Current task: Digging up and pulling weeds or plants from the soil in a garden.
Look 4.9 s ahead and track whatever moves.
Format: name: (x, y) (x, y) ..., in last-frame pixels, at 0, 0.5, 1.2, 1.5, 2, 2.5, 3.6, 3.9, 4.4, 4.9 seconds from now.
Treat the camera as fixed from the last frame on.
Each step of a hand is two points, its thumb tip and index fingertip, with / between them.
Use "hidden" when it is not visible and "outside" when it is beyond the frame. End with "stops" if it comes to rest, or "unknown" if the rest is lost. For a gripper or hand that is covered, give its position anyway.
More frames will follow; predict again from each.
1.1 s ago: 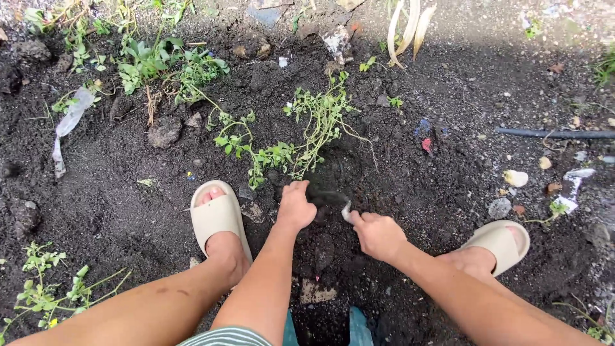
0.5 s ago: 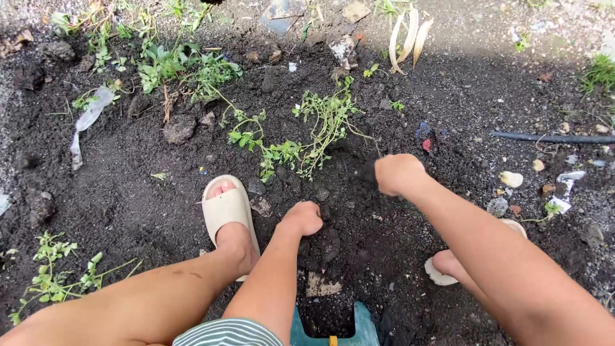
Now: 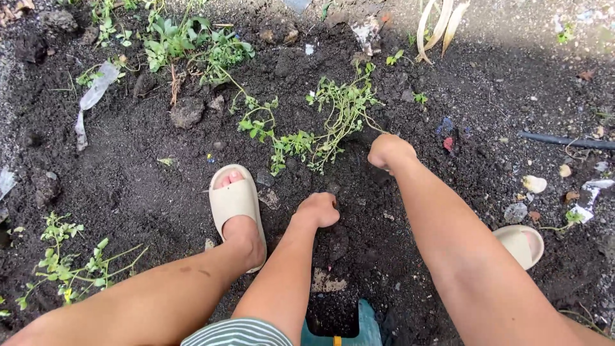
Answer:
small hand trowel with wooden handle: (365, 139) (388, 180) (354, 161) (377, 184) (375, 173) (373, 161) (358, 159) (364, 164) (383, 171) (380, 170)
left hand: (331, 217)/(334, 211) (332, 210)/(337, 196) (335, 207)/(338, 193) (342, 205)/(346, 191) (337, 203)/(339, 192) (336, 206)/(339, 193) (331, 202)/(331, 190) (328, 188)/(327, 177) (339, 175)/(337, 172) (335, 192)/(331, 180)
right hand: (388, 161)/(387, 167) (395, 186)/(400, 190) (365, 178)/(367, 174) (383, 191)/(386, 194) (380, 199)/(382, 193) (379, 190)/(379, 173) (373, 185)/(370, 180) (384, 187)/(376, 181) (399, 207)/(397, 194) (399, 191)/(392, 186)

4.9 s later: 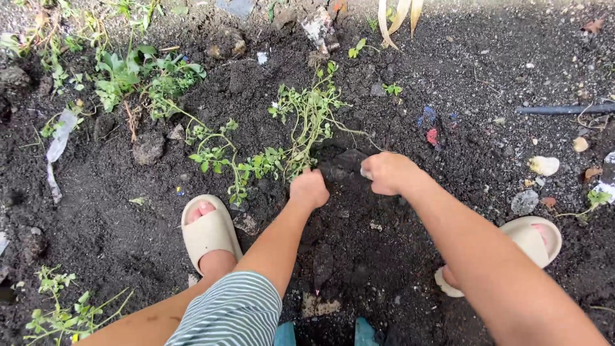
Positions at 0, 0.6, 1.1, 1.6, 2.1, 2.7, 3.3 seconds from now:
small hand trowel with wooden handle: (356, 163) (351, 158) (353, 162) (369, 169) (361, 195) (406, 269) (406, 262)
dark soil-covered stone: (332, 173) (332, 173) (332, 173) (335, 186) (338, 200) (360, 264) (352, 249)
left hand: (319, 190)/(314, 178) (350, 173)/(334, 167) (309, 189)/(305, 174) (324, 198)/(327, 181) (344, 209)/(336, 196) (354, 283)/(353, 238) (353, 247)/(348, 227)
right hand: (377, 183)/(370, 178) (362, 183)/(363, 181) (372, 183)/(366, 179) (402, 189)/(391, 183) (382, 230)/(372, 215) (429, 291)/(412, 271) (399, 285)/(408, 300)

